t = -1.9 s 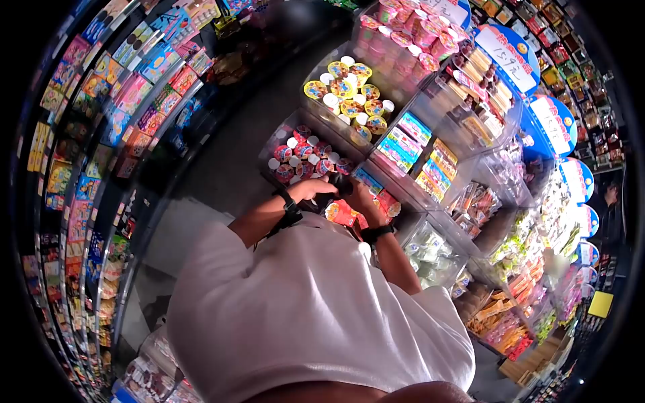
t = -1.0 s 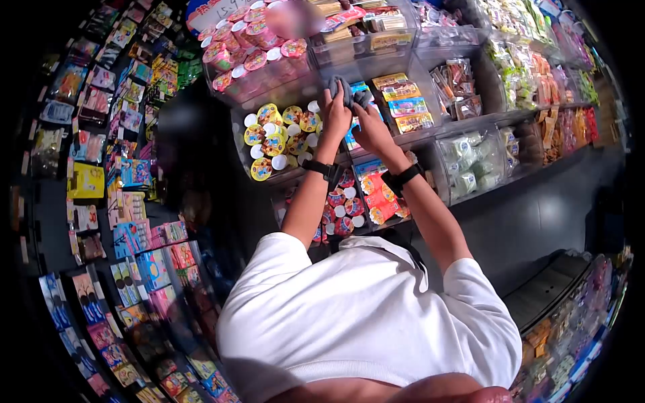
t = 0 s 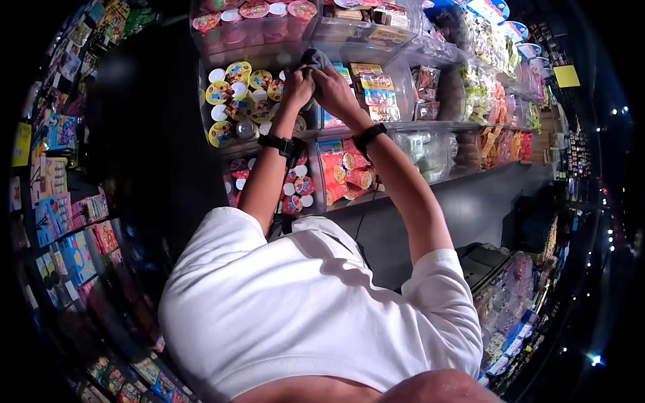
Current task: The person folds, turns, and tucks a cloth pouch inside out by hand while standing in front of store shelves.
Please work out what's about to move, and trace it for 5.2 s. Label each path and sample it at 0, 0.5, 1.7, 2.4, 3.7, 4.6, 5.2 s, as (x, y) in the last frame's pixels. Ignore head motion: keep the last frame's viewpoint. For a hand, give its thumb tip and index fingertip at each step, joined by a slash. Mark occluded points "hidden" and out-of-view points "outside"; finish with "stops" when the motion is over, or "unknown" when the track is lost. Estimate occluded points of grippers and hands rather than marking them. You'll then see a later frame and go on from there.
gray and blue cloth pouch: (314, 62) (318, 59) (327, 66) (407, 90) (410, 74) (413, 102) (355, 204)
left hand: (313, 73)/(311, 69) (317, 60)/(308, 51) (324, 71)/(311, 60) (422, 113)/(409, 106) (416, 78)/(407, 87) (414, 110)/(406, 96) (365, 203)/(359, 191)
right hand: (313, 87)/(314, 77) (310, 80)/(320, 73) (336, 96)/(341, 85) (419, 86)/(425, 80) (411, 59)/(411, 55) (417, 83)/(417, 76) (367, 179)/(368, 171)

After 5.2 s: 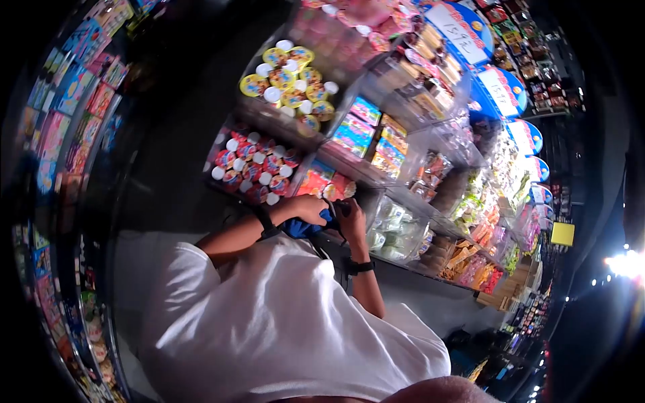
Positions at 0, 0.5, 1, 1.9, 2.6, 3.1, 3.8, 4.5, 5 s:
gray and blue cloth pouch: (314, 221) (220, 175) (206, 168) (207, 160) (200, 172) (222, 133) (212, 145) (212, 151) (243, 189)
left hand: (323, 224)/(325, 212) (210, 176)/(207, 157) (199, 173)/(197, 169) (195, 153)/(200, 148) (204, 155)/(206, 154) (229, 116)/(231, 115) (212, 136)/(216, 132) (205, 148)/(207, 144) (240, 186)/(246, 178)
right hand: (338, 206)/(343, 201) (234, 178)/(229, 162) (214, 163)/(209, 150) (213, 157)/(218, 155) (202, 179)/(212, 169) (209, 146)/(223, 136) (204, 159)/(215, 151) (204, 169)/(212, 165) (253, 208)/(261, 202)

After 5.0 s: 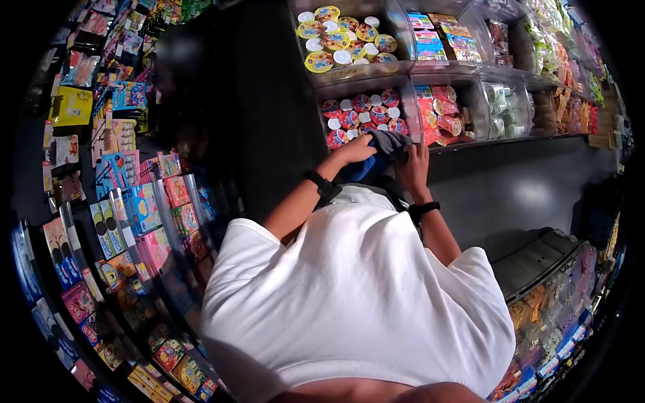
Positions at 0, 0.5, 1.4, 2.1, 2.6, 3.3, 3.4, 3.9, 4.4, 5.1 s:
gray and blue cloth pouch: (380, 150) (420, 88) (419, 89) (414, 104) (474, 125) (496, 114) (494, 113) (487, 95) (484, 125) (489, 123)
left hand: (375, 149)/(372, 140) (419, 87)/(411, 81) (415, 88)/(412, 80) (408, 100)/(404, 94) (473, 112)/(471, 111) (494, 111)/(486, 96) (491, 112)/(483, 97) (490, 88)/(475, 79) (490, 113)/(473, 112) (492, 114)/(481, 106)
right hand: (400, 160)/(404, 149) (418, 119)/(426, 100) (405, 114)/(412, 104) (431, 116)/(429, 112) (485, 136)/(481, 120) (495, 131)/(500, 120) (492, 128)/(498, 116) (489, 109)/(493, 101) (493, 134)/(494, 127) (496, 130)/(492, 126)

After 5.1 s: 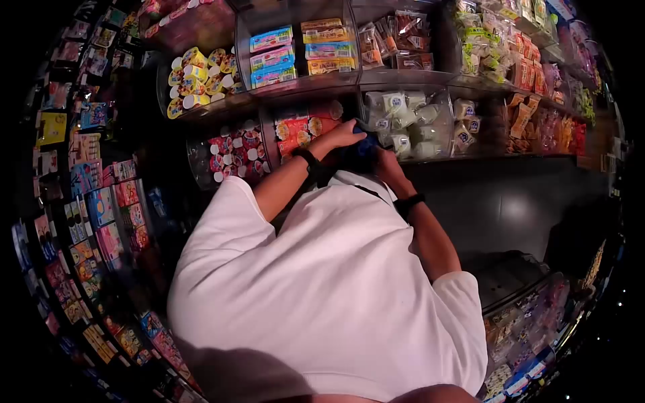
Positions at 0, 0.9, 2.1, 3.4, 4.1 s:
gray and blue cloth pouch: (364, 144) (405, 156) (455, 113) (512, 115) (507, 124)
left hand: (366, 133)/(359, 123) (410, 137)/(406, 139) (458, 104)/(447, 95) (510, 133)/(501, 118) (507, 137)/(498, 130)
right hand: (373, 153)/(370, 147) (420, 150)/(419, 139) (452, 121)/(459, 107) (519, 127)/(519, 110) (516, 131)/(512, 116)

